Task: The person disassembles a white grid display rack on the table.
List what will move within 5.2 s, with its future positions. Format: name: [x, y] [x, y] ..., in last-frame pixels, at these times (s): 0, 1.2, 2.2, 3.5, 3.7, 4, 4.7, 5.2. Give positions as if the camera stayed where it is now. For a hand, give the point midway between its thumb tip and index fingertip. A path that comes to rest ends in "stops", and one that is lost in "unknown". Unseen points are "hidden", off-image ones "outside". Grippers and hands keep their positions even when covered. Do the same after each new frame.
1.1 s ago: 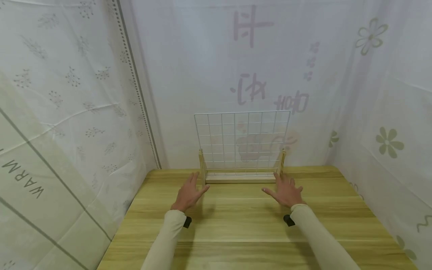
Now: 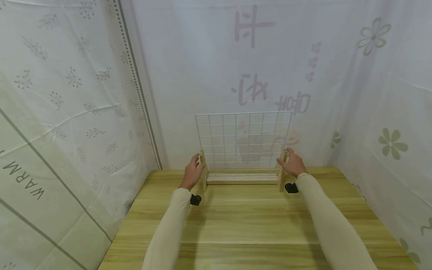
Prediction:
white wire grid panel: [243, 146] [242, 148] [239, 151] [233, 159] stops
wooden rack stand: [242, 178] [241, 181] [239, 185] [235, 191] stops
left hand: [197, 159] [195, 157] [192, 166] [188, 181] stops
right hand: [279, 154] [282, 153] [279, 153] [269, 149] [269, 150] [268, 150] [266, 153] [251, 160]

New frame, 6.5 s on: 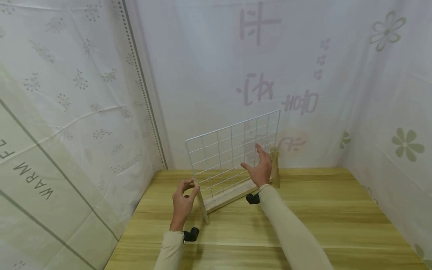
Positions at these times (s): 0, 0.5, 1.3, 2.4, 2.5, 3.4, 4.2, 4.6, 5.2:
white wire grid panel: [237, 160] [237, 159] [236, 159] [235, 127] [237, 124] [257, 147] [280, 170] [285, 177] [291, 190]
right hand: [245, 154] [244, 154] [243, 154] [249, 124] [250, 121] [272, 136] [288, 158] [291, 166] [296, 174]

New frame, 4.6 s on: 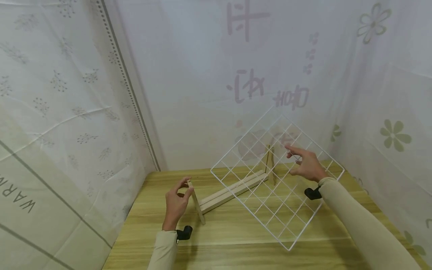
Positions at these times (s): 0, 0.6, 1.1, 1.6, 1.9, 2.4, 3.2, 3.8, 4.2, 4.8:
white wire grid panel: [279, 172] [286, 184] [290, 190] [292, 196] [293, 198] [293, 201] [292, 209] [292, 213] [293, 214] [289, 212]
left hand: [187, 184] [187, 185] [187, 187] [187, 190] [187, 193] [187, 196] [186, 202] [187, 205] [190, 208] [197, 214]
right hand: [284, 160] [290, 167] [291, 173] [293, 177] [294, 178] [294, 181] [291, 189] [290, 196] stops

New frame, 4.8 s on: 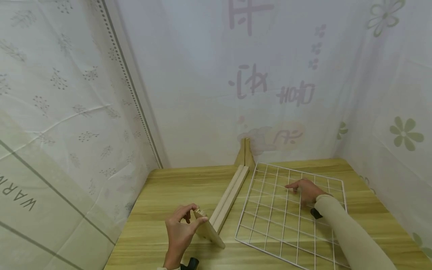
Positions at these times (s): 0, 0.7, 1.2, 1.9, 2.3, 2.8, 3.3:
white wire grid panel: [293, 211] [293, 210] [294, 209] [292, 208] [293, 209] [297, 205] [296, 203]
left hand: [198, 214] [201, 217] [208, 220] [216, 223] [216, 223] [222, 223] [225, 223]

